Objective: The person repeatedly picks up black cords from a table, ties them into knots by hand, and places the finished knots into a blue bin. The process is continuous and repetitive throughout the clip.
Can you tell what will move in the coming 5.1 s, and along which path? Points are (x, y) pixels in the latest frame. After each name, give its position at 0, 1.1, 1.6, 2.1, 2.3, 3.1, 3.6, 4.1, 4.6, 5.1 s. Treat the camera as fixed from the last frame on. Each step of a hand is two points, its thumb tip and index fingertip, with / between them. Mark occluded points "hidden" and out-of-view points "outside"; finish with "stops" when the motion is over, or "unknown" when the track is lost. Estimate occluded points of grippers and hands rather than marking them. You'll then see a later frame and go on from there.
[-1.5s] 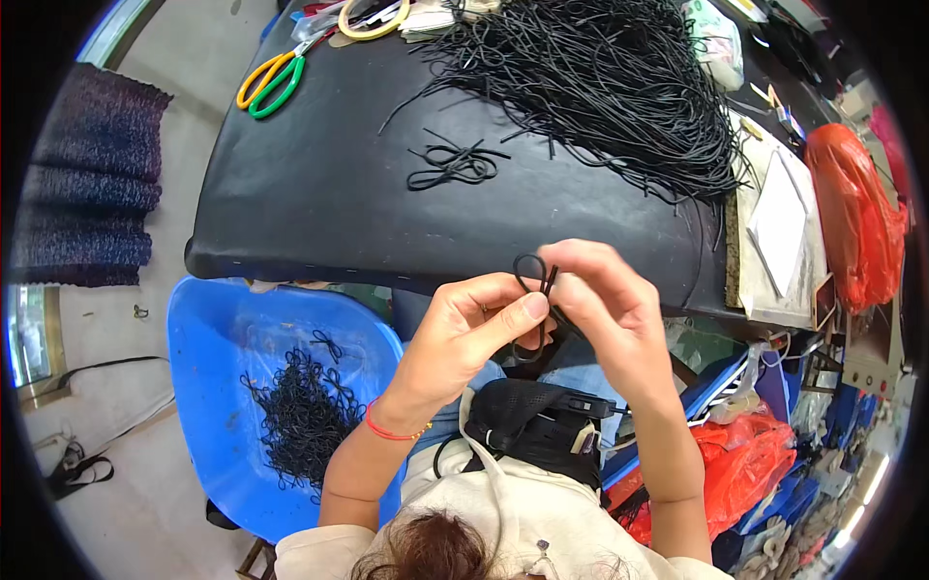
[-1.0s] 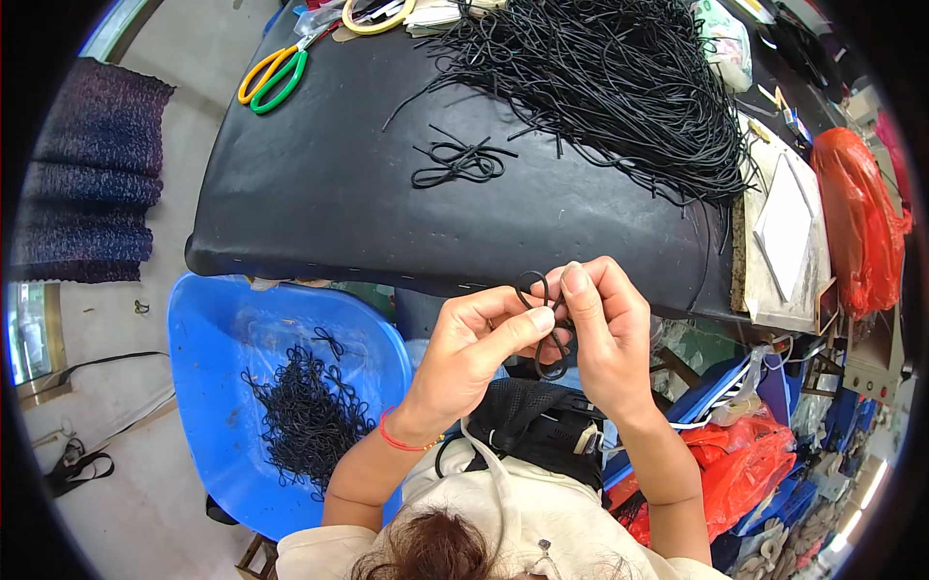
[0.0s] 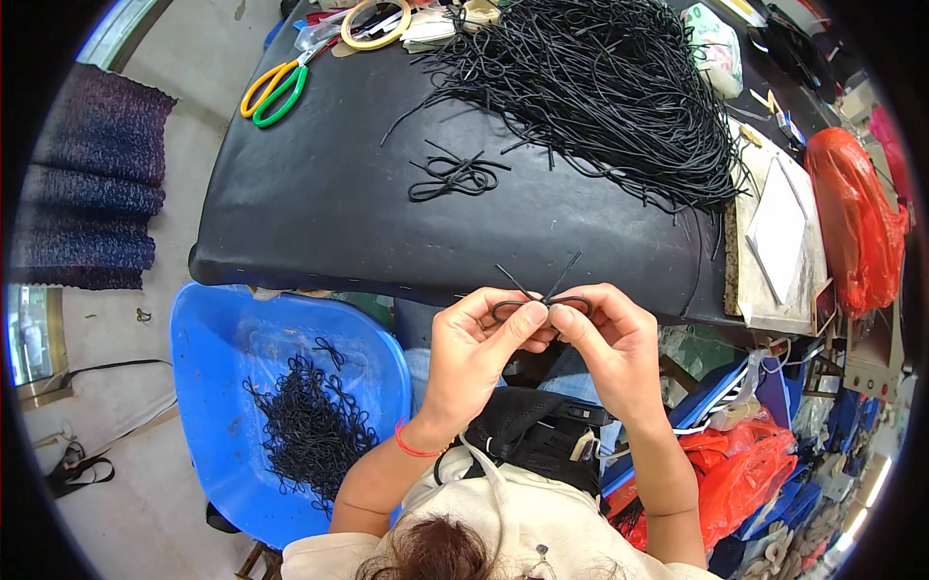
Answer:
black cord: hidden (552, 281) (505, 253) (493, 267) (484, 280) (530, 322) (516, 296) (514, 292) (535, 329) (533, 333)
left hand: (534, 311)/(538, 300) (531, 296)/(538, 272) (504, 284)/(517, 273) (479, 273)/(491, 264) (458, 262)/(471, 258) (509, 334)/(516, 331) (503, 304)/(514, 285) (509, 312)/(493, 286) (520, 351)/(525, 328) (525, 345)/(524, 334)
right hand: (561, 313)/(556, 303) (580, 290)/(572, 279) (567, 257)/(567, 240) (523, 287)/(520, 271) (558, 287)/(554, 269) (557, 299)/(550, 279) (528, 338)/(511, 319) (516, 307)/(532, 304) (533, 293)/(535, 297) (528, 309)/(541, 324)

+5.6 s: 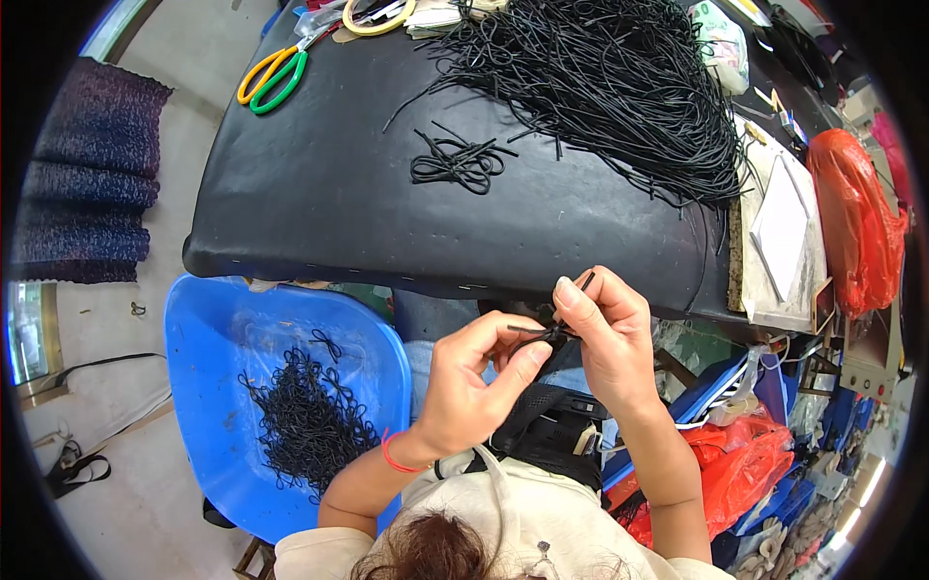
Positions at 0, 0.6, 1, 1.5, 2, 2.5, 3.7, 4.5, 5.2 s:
black cord: (556, 332) (547, 306) (545, 297) (524, 288) (548, 313) (545, 276) (550, 303) (555, 330) (544, 296)
left hand: (544, 352)/(543, 333) (538, 318)/(542, 308) (537, 306)/(536, 297) (524, 280)/(543, 271) (544, 313)/(570, 319) (527, 286)/(537, 263) (505, 285)/(528, 281) (537, 345)/(548, 335) (528, 308)/(532, 290)
right hand: (565, 282)/(582, 324) (559, 306)/(553, 299) (558, 312)/(546, 290) (598, 300)/(599, 271) (578, 260)/(548, 292) (604, 289)/(576, 276) (601, 282)/(563, 291) (569, 310)/(565, 321) (571, 287)/(557, 283)

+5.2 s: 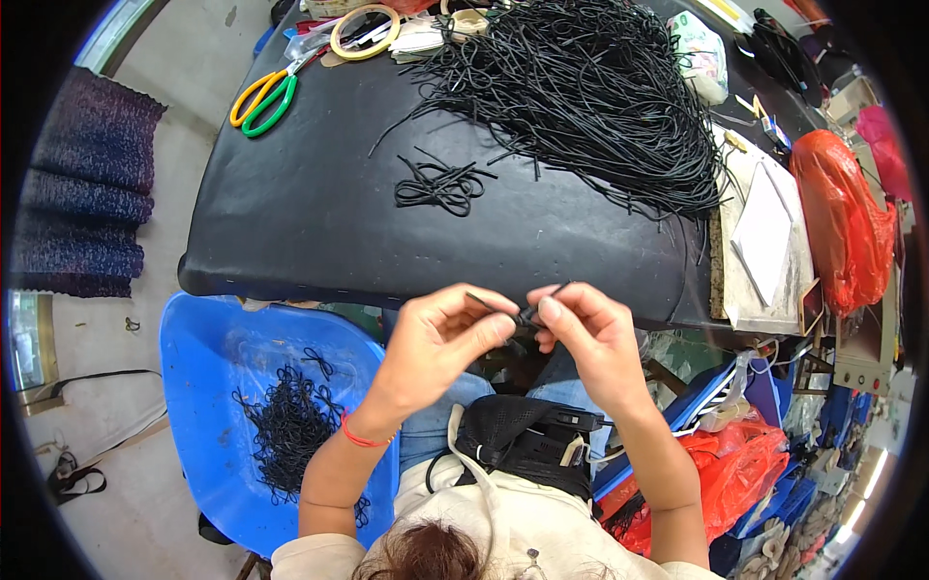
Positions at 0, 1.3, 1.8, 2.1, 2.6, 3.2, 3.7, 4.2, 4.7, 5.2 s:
black cord: hidden (495, 259) (485, 267) (509, 286) (518, 298) (510, 295) (510, 294) (510, 301) (533, 341) (525, 342)
left hand: (508, 326)/(512, 309) (498, 276)/(511, 267) (472, 271)/(492, 264) (502, 298)/(515, 299) (505, 309)/(521, 282) (496, 309)/(505, 284) (504, 314)/(501, 287) (501, 321)/(500, 302) (528, 362)/(522, 340) (521, 360)/(518, 358)
right hand: (550, 305)/(537, 302) (528, 278)/(525, 261) (549, 285)/(550, 268) (536, 294)/(533, 276) (539, 298)/(538, 292) (524, 329)/(513, 312) (513, 311)/(533, 307) (509, 302)/(530, 274) (534, 285)/(536, 293) (527, 308)/(536, 338)

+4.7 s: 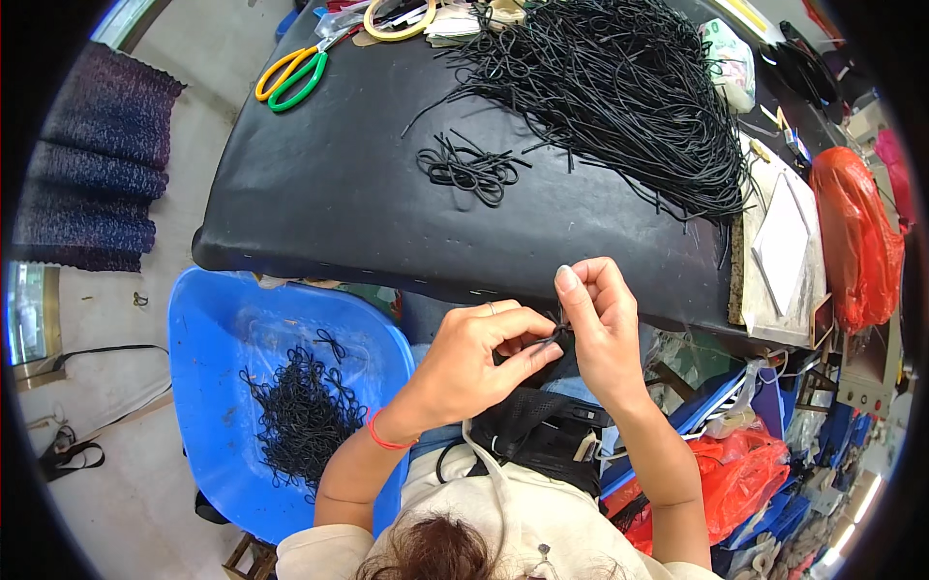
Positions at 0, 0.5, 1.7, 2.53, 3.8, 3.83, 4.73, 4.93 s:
black cord: (559, 332) (551, 332) (553, 308) (554, 306) (560, 299) (560, 298) (563, 305) (553, 285)
left hand: (554, 352)/(548, 331) (546, 350)/(542, 348) (554, 312)/(568, 309) (549, 316)/(563, 306) (546, 304)/(554, 293) (548, 301)/(556, 289) (551, 299)/(563, 294) (541, 287)/(545, 272)
right hand: (563, 275)/(564, 284) (556, 298)/(561, 330) (567, 289)/(547, 277) (583, 244)/(560, 259) (576, 300)/(583, 309) (578, 297)/(584, 308) (602, 265)/(574, 273) (590, 293)/(576, 288)

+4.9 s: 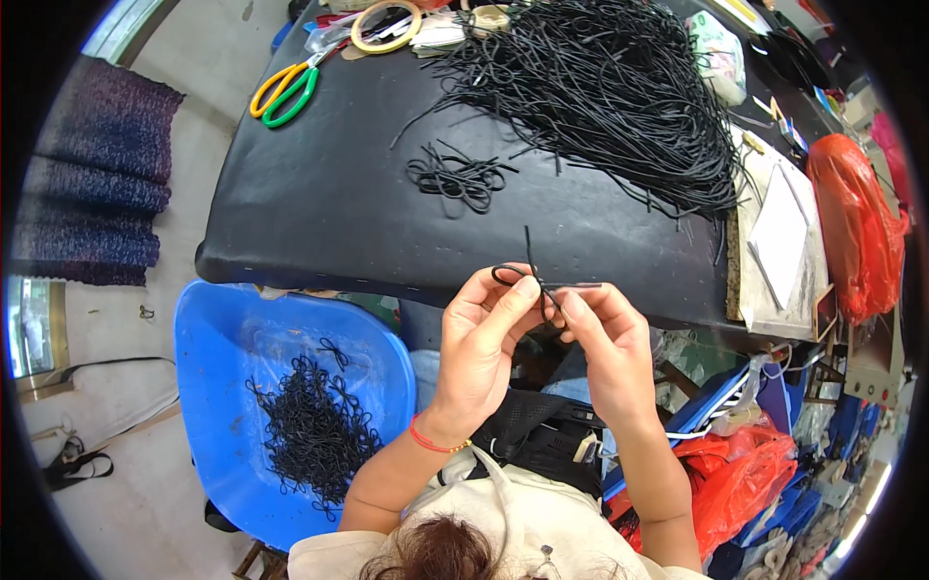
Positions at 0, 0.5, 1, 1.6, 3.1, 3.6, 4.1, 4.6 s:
black cord: (540, 287) (558, 305) (540, 303) (552, 298) hidden hidden hidden hidden
black cord: hidden hidden hidden hidden (505, 262) (513, 278) (536, 308) (521, 290)
left hand: (527, 289)/(531, 275) (540, 310)/(543, 300) (530, 309)/(530, 301) (529, 289)/(530, 279) (507, 281)/(515, 265) (502, 287)/(519, 282) (516, 313)/(528, 302) (512, 297)/(522, 273)
right hand: (577, 294)/(564, 290) (573, 308)/(571, 300) (562, 307)/(557, 294) (579, 279)/(560, 276) (538, 287)/(529, 261) (550, 292)/(550, 276) (569, 304)/(557, 282) (531, 335)/(519, 315)

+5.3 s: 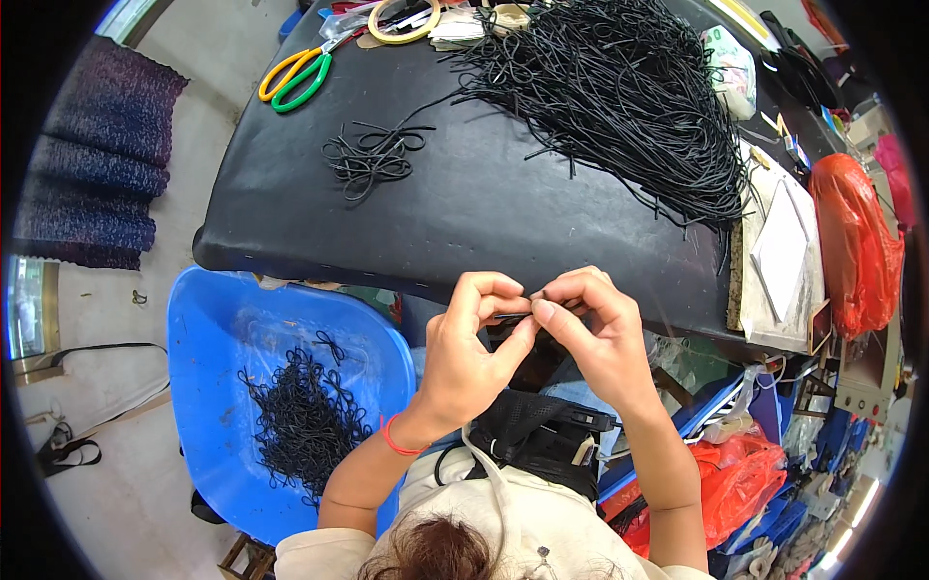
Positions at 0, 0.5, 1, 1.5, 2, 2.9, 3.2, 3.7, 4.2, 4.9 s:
black cord: (530, 304) (559, 323) (551, 324) (555, 323) (549, 305) (530, 298) (550, 322) (543, 318) (571, 321) (549, 312)
left hand: (530, 321)/(516, 290) (545, 344)/(543, 322) (551, 337)/(554, 337) (547, 344)/(553, 331) (539, 312)/(543, 320) (524, 296)/(543, 288) (542, 321)/(555, 320) (531, 308)/(539, 303) (558, 328)/(562, 317) (537, 319)/(537, 312)
right hand: (542, 305)/(547, 294) (576, 278)/(576, 288) (562, 302)/(562, 321) (563, 287)/(570, 315) (582, 297)/(560, 311) (579, 323)/(577, 322) (569, 300)/(552, 300) (596, 278)/(571, 277) (585, 310)/(579, 315) (582, 308)/(565, 308)

